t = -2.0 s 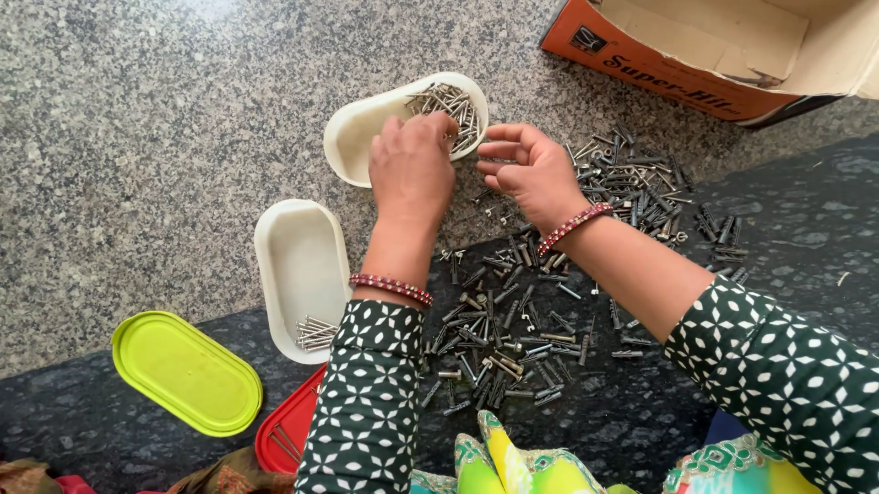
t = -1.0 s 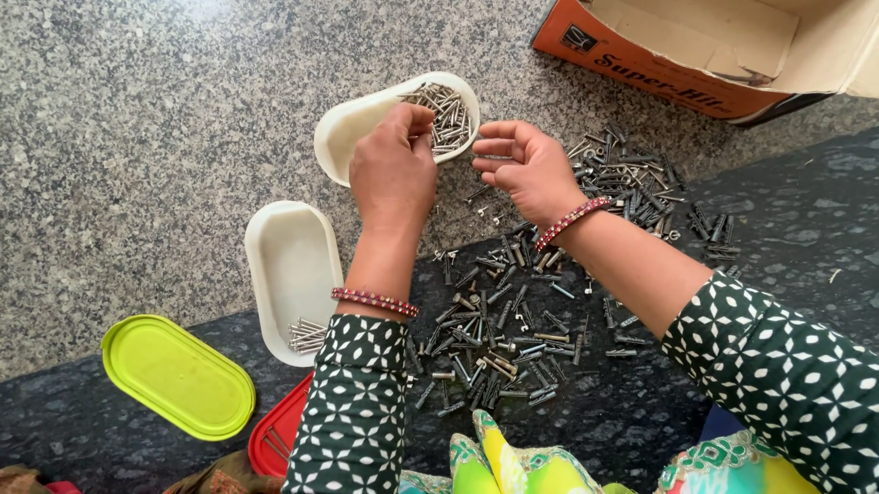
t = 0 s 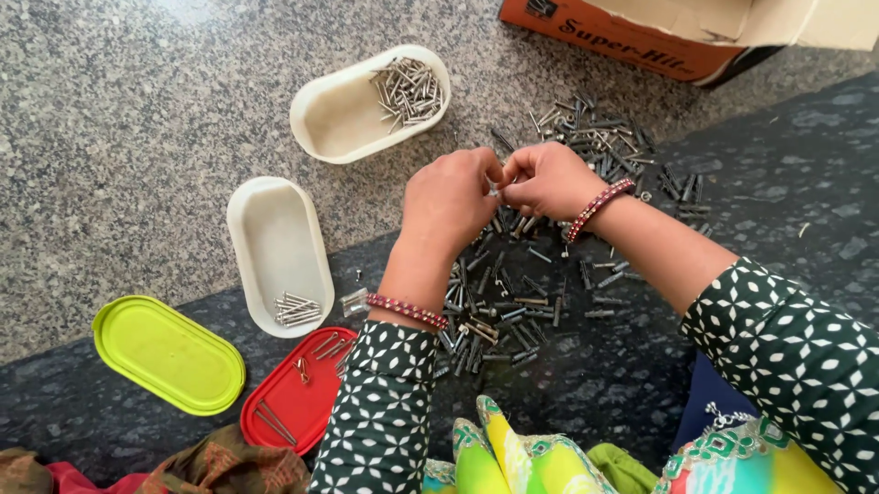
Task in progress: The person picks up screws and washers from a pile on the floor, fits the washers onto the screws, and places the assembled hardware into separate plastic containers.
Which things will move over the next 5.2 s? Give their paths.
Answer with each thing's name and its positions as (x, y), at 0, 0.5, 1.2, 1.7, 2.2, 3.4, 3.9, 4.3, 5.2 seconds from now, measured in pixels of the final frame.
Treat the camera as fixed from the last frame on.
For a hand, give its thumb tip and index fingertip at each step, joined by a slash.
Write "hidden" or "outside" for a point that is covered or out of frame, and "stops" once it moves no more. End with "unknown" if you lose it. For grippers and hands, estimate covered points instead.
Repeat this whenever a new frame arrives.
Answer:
few silver screws: hidden hidden hidden hidden hidden hidden hidden (534, 129) (525, 145)
left hand: (494, 196)/(492, 182) (512, 248)/(512, 178) (459, 232)/(462, 223) (507, 216)/(488, 207) (481, 232)/(465, 145) (484, 198)/(460, 167) (487, 198)/(464, 172) (489, 174)/(486, 170) (504, 171)/(500, 172)
right hand: (503, 194)/(503, 192) (539, 227)/(524, 182) (542, 176)/(535, 171) (550, 162)/(538, 145) (551, 159)/(542, 137) (519, 180)/(524, 166) (521, 182)/(535, 168) (538, 132)/(547, 135) (533, 145)/(538, 142)

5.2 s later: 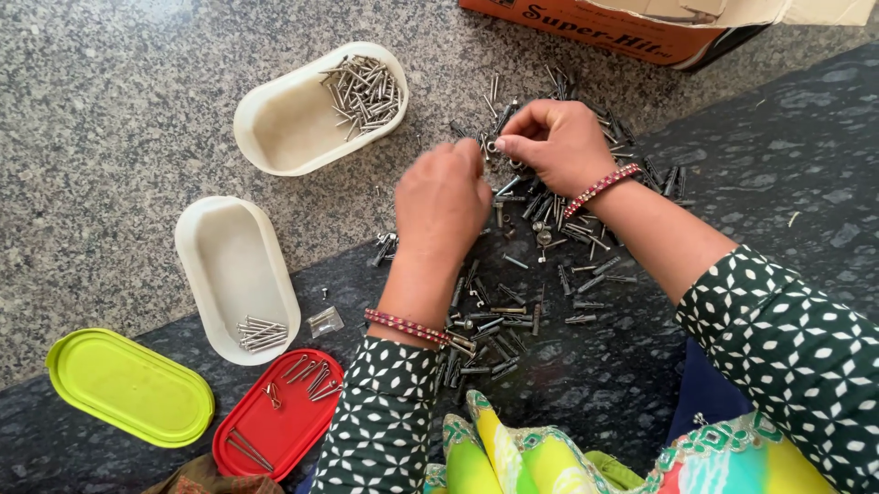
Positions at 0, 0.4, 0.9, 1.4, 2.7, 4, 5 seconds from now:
few silver screws: (494, 144) (479, 138) (445, 113) (442, 125) (382, 88) hidden hidden
left hand: (474, 172)/(470, 173) (479, 144)/(475, 134) (444, 115)/(427, 77) (433, 128)/(430, 95) (367, 86)/(371, 63) (472, 166)/(455, 164) (473, 134)/(461, 122)
right hand: (502, 145)/(507, 140) (481, 147)/(467, 114) (457, 114)/(449, 70) (445, 132)/(432, 79) (465, 151)/(458, 118) (501, 157)/(494, 142) (483, 124)/(478, 126)

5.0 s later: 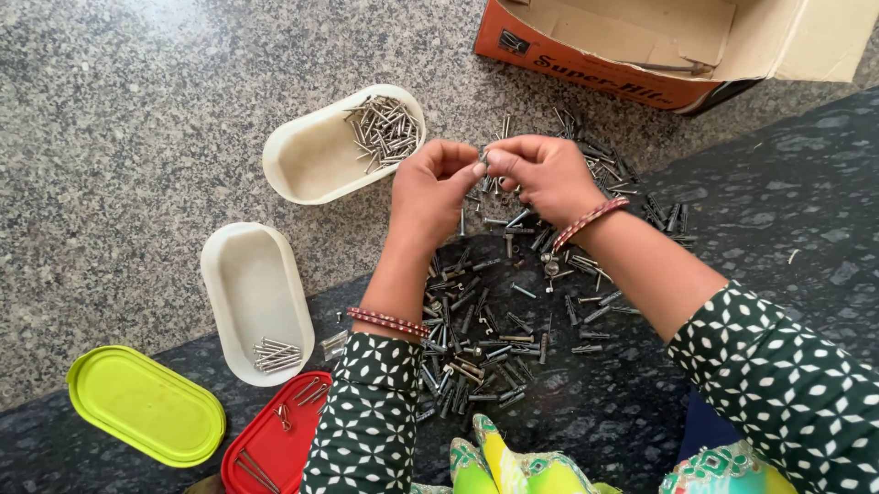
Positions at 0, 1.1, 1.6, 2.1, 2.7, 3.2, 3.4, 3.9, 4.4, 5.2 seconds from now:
small bunch of silver screws: (485, 158) (534, 145) (523, 146) (519, 154) (502, 173) (509, 163) (509, 164) (516, 165) (483, 163) (377, 133)
left hand: (484, 164)/(473, 153) (466, 187)/(482, 174) (501, 193)/(479, 181) (497, 188)/(484, 189) (495, 176)/(493, 171) (487, 174)/(487, 161) (491, 186)/(483, 181) (495, 185)/(481, 187) (479, 171)/(467, 152) (381, 140)/(361, 113)
right hand: (494, 156)/(489, 156) (544, 132)/(531, 133) (532, 138)/(533, 142) (529, 144)/(525, 147) (510, 173)/(499, 163) (512, 167)/(512, 152) (513, 167)/(520, 156) (519, 161)/(513, 149) (494, 165)/(492, 153) (441, 164)/(440, 131)

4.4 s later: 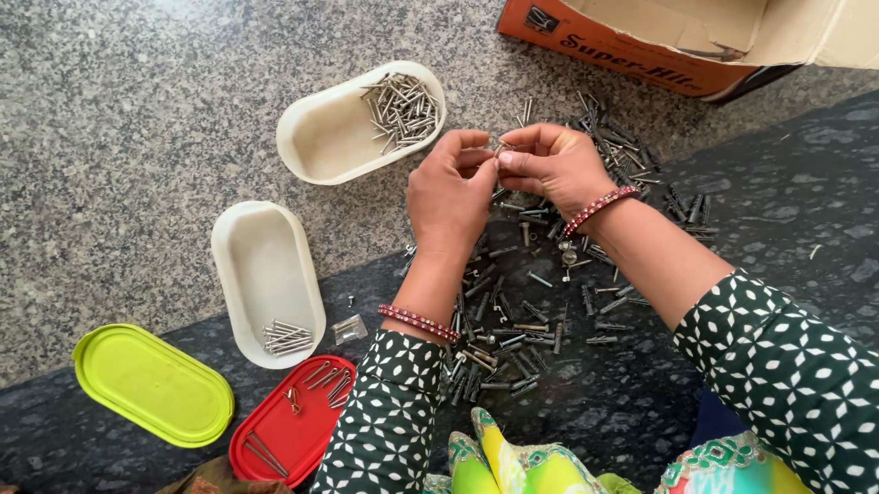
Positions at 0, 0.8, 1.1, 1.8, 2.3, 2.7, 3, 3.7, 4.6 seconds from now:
small bunch of silver screws: (497, 152) (392, 119) (370, 117) (391, 127) hidden hidden hidden hidden hidden
left hand: (493, 160)/(482, 140) (396, 127)/(376, 99) (362, 126)/(339, 94) (388, 130)/(368, 96) (352, 129)/(340, 87) (357, 124)/(365, 97) (360, 124)/(368, 98) (466, 164)/(474, 145) (478, 171)/(480, 170)
right hand: (508, 154)/(507, 142) (455, 152)/(455, 118) (459, 156)/(453, 136) (471, 153)/(463, 138) (487, 148)/(481, 134) (491, 152)/(482, 139) (487, 152)/(474, 135) (539, 134)/(530, 126) (529, 173)/(516, 169)

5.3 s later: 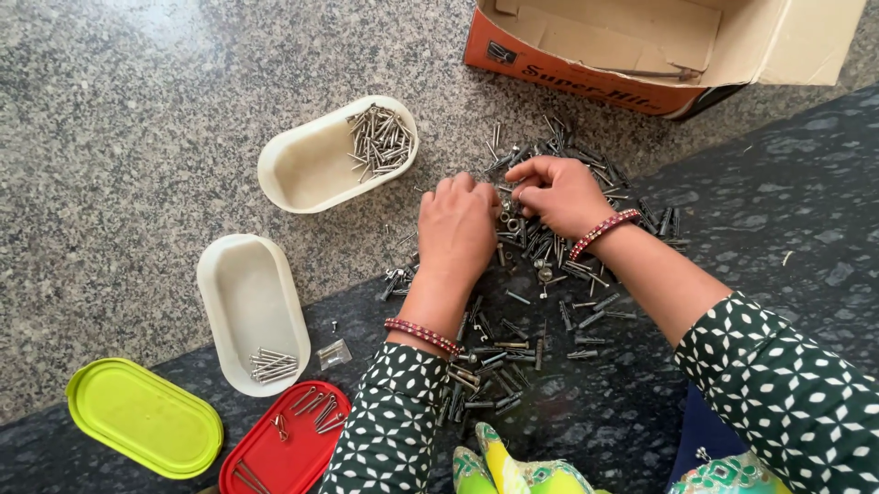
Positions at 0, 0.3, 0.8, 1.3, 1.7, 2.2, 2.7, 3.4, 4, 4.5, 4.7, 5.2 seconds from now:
small silver screw: hidden (491, 175) (489, 173) (388, 149) (380, 170) (384, 166) hidden hidden hidden hidden hidden hidden
thin silver screw: hidden hidden hidden hidden hidden hidden hidden hidden (494, 191) (531, 148) stops
left hand: (492, 206)/(489, 206) (485, 182)/(476, 182) (489, 176)/(481, 175) (384, 150)/(386, 143) (372, 167)/(381, 161) (376, 161)/(385, 158) (455, 170)/(456, 164) (489, 213)/(479, 209) (493, 194)/(484, 165) (528, 223)/(529, 215) (514, 249)/(511, 224) (505, 241)/(501, 232)
right hand: (519, 192)/(510, 181) (510, 186)/(500, 177) (502, 173)/(494, 176) (480, 183)/(464, 168) (480, 187)/(464, 172) (485, 187)/(469, 171) (519, 160)/(509, 149) (519, 172)/(513, 166) (501, 191)/(491, 190) (539, 145)/(529, 137) stops

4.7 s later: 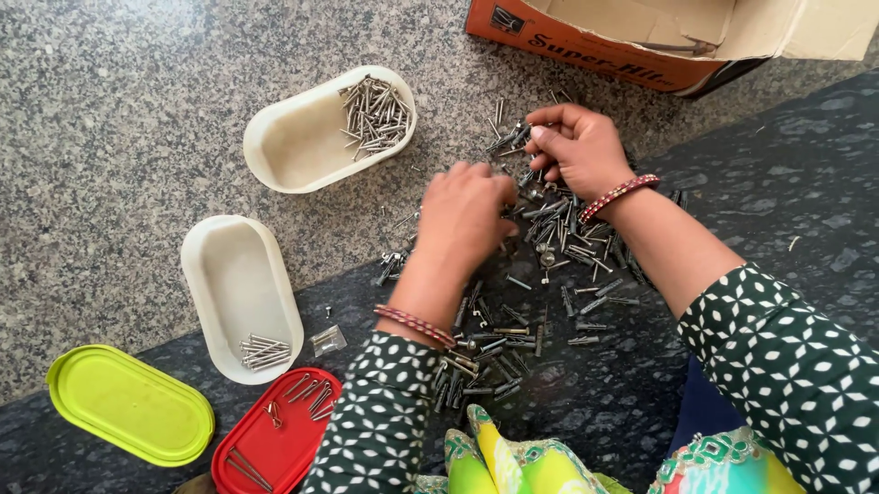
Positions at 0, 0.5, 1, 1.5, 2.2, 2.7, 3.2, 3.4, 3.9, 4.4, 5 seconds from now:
thin silver screw: (530, 132) (529, 129) (530, 130) (529, 131) (528, 130) (529, 133) (528, 134) (528, 133) (515, 140) (473, 151) (422, 140)
small silver screw: hidden hidden hidden hidden hidden hidden hidden hidden (496, 182) (454, 144) (367, 146)
left hand: (511, 232)/(508, 206) (502, 223)/(498, 214) (514, 226)/(500, 212) (522, 216)/(506, 209) (528, 221)/(521, 212) (530, 227)/(526, 215) (537, 209)/(529, 208) (519, 206)/(517, 205) (508, 185)/(492, 195) (456, 149)/(451, 155) (371, 147)/(352, 154)
right hand: (539, 131)/(529, 123) (538, 127)/(530, 122) (539, 126)/(531, 120) (536, 126)/(528, 120) (534, 125)/(526, 119) (534, 124)/(527, 118) (533, 124)/(527, 117) (534, 124)/(527, 119) (522, 140)/(516, 122) (470, 157)/(455, 154) (423, 146)/(425, 150)

